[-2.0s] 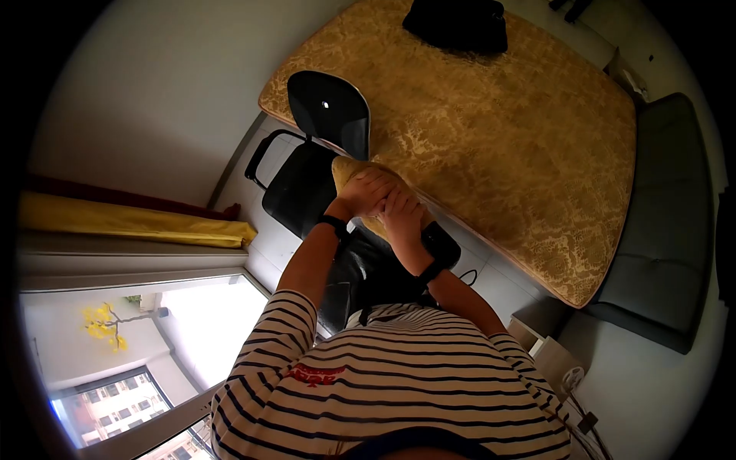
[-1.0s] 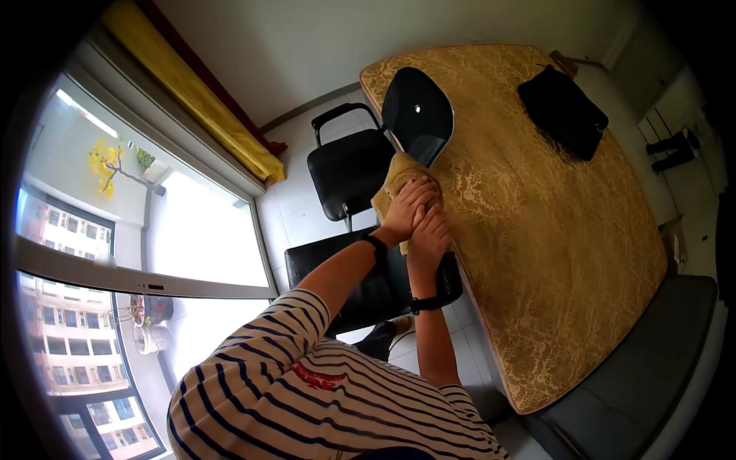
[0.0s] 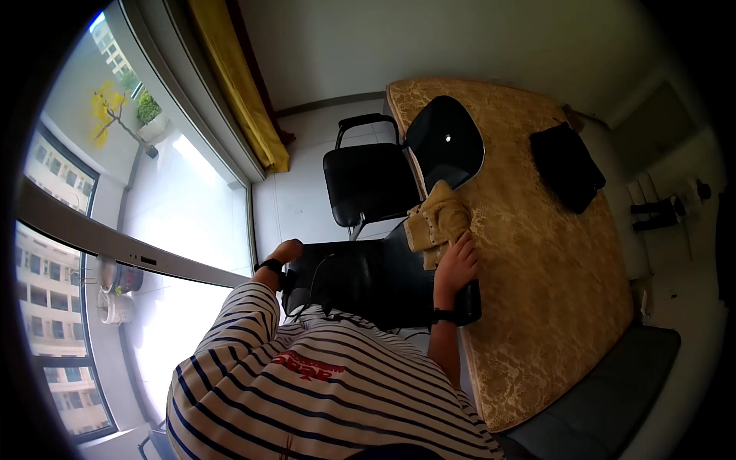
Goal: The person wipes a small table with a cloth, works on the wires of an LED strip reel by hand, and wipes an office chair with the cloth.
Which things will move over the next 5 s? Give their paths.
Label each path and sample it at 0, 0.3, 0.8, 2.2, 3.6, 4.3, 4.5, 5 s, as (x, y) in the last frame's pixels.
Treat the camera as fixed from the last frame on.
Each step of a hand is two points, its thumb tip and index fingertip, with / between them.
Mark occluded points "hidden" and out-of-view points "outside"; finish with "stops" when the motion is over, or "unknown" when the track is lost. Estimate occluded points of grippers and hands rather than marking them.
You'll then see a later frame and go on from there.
tan cloth: (439, 220) (441, 223) (405, 302) (255, 285) (320, 92) (394, 91) (441, 82) (469, 119)
left hand: (298, 250)/(300, 250) (239, 356)/(240, 355) (251, 428)/(255, 427) (208, 311)/(211, 303) (323, 93)/(331, 93) (387, 76)/(392, 77) (427, 70)/(435, 70) (454, 110)/(468, 105)
right hand: (451, 241)/(470, 232) (438, 238)/(445, 237) (408, 310)/(417, 309) (260, 275)/(257, 268) (315, 90)/(324, 83) (409, 110)/(413, 105) (456, 102)/(459, 95) (473, 137)/(484, 126)

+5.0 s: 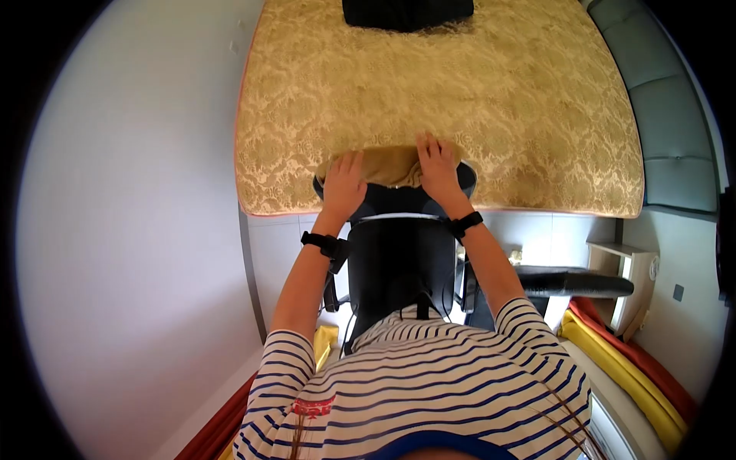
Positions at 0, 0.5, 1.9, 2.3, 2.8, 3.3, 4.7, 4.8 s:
tan cloth: (390, 164) (385, 162) (326, 337) (366, 349) (323, 321) (298, 297) (359, 176) (360, 176)
left hand: (365, 183)/(359, 154) (381, 175)/(367, 145) (315, 354)/(313, 335) (343, 359)/(346, 342) (300, 318)/(304, 306) (277, 282)/(283, 275) (353, 180)/(357, 164) (353, 181)/(357, 165)
right hand: (426, 169)/(412, 143) (409, 161)/(405, 147) (340, 328)/(341, 318) (388, 350)/(393, 346) (347, 332)/(350, 325) (316, 322)/(320, 316) (327, 185)/(354, 184) (331, 184)/(356, 182)

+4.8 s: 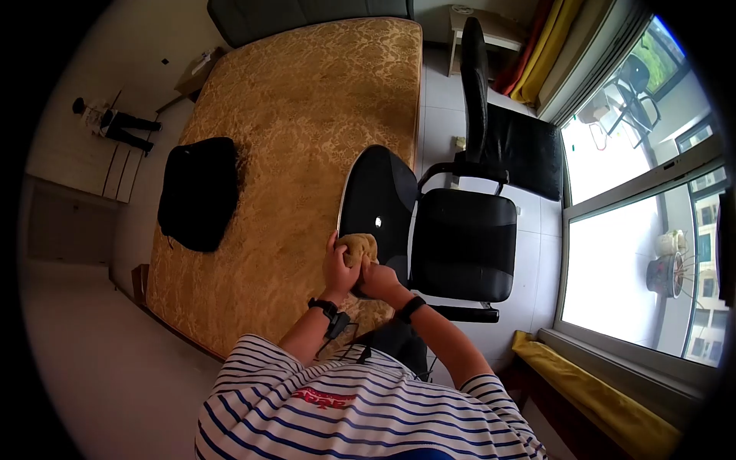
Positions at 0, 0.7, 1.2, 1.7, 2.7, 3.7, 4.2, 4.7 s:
tan cloth: (359, 248) (361, 252) (364, 260) (369, 280) (347, 270) (370, 299) (353, 270) (357, 265)
left hand: (361, 253)/(347, 246) (356, 252)/(345, 247) (358, 257)/(347, 251) (353, 287)/(350, 287) (344, 257)/(334, 233) (355, 291)/(352, 275) (338, 244)/(344, 229) (347, 256)/(355, 251)
right hand: (360, 281)/(365, 256) (364, 277)/(369, 266) (371, 278)/(377, 275) (378, 296)/(384, 291) (352, 287)/(359, 274) (390, 321)/(394, 311) (357, 278)/(377, 262) (352, 272)/(367, 266)

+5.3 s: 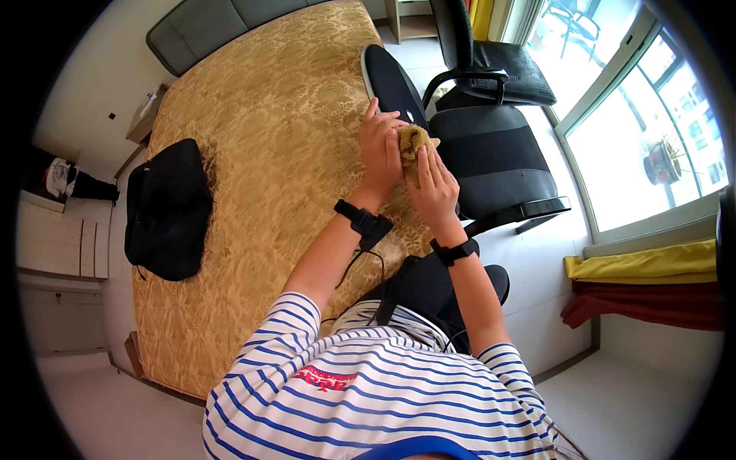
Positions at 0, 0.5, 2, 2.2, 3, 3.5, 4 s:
tan cloth: (413, 146) (491, 192) (530, 250) (532, 238) (521, 237) stops
left hand: (392, 128)/(405, 125) (486, 184)/(486, 173) (477, 300)/(486, 293) outside outside outside outside
right hand: (410, 170)/(423, 145) (478, 214)/(501, 194) (563, 264)/(564, 245) (548, 241)/(545, 221) (544, 238)/(551, 227) stops

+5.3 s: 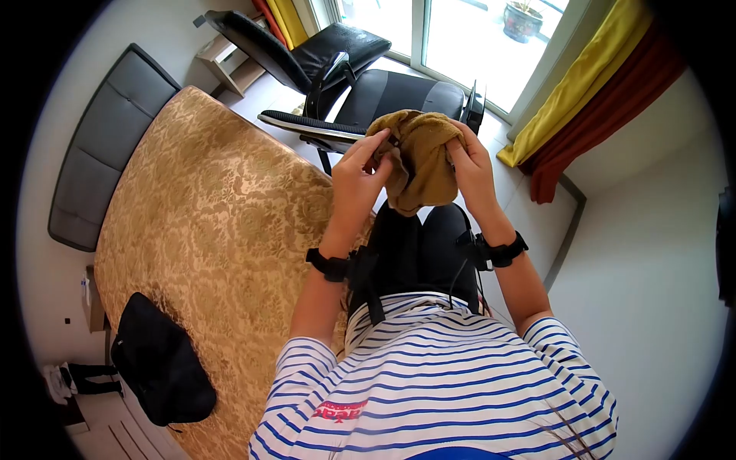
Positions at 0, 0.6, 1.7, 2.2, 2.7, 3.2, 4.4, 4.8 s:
tan cloth: (419, 156) (372, 125) (328, 139) (352, 146) (348, 140) (343, 149) (348, 143) (369, 132)
left hand: (389, 155)/(383, 128) (334, 77)/(331, 63) (383, 148)/(379, 128) (357, 185)/(359, 161) (271, 131)/(280, 129) (269, 117)/(271, 120) (344, 118)/(342, 126) (355, 124)/(355, 126)
right hand: (447, 135)/(436, 121) (440, 122)/(446, 84) (392, 151)/(393, 119) (419, 169)/(412, 154) (423, 183)/(422, 167) (421, 120)/(424, 120) (362, 143)/(362, 138) (371, 148)/(369, 134)

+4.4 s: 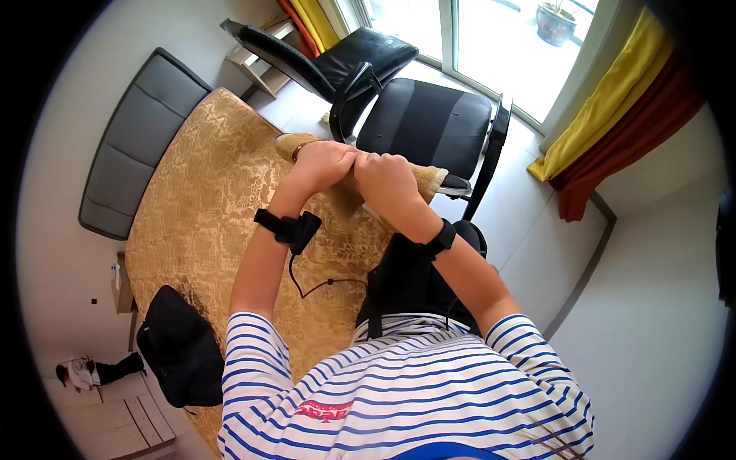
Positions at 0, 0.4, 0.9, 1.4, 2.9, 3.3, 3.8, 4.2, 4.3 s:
tan cloth: (354, 175) (374, 164) (373, 153) (343, 148) (394, 185) (391, 188) (346, 178) (341, 169) (344, 169)
left hand: (350, 150)/(351, 155) (359, 157)/(363, 156) (354, 155)/(362, 153) (355, 161)/(357, 156) (398, 217)/(399, 193) (410, 211)/(399, 192) (317, 193)/(316, 182) (315, 138)/(316, 117) (337, 144)/(341, 133)
right hand: (368, 175)/(368, 170) (376, 181)/(374, 167) (380, 180)/(374, 158) (374, 175)/(367, 158) (438, 190)/(425, 168) (438, 191)/(431, 171) (400, 170)/(394, 148) (374, 180)/(367, 157) (374, 181)/(369, 157)

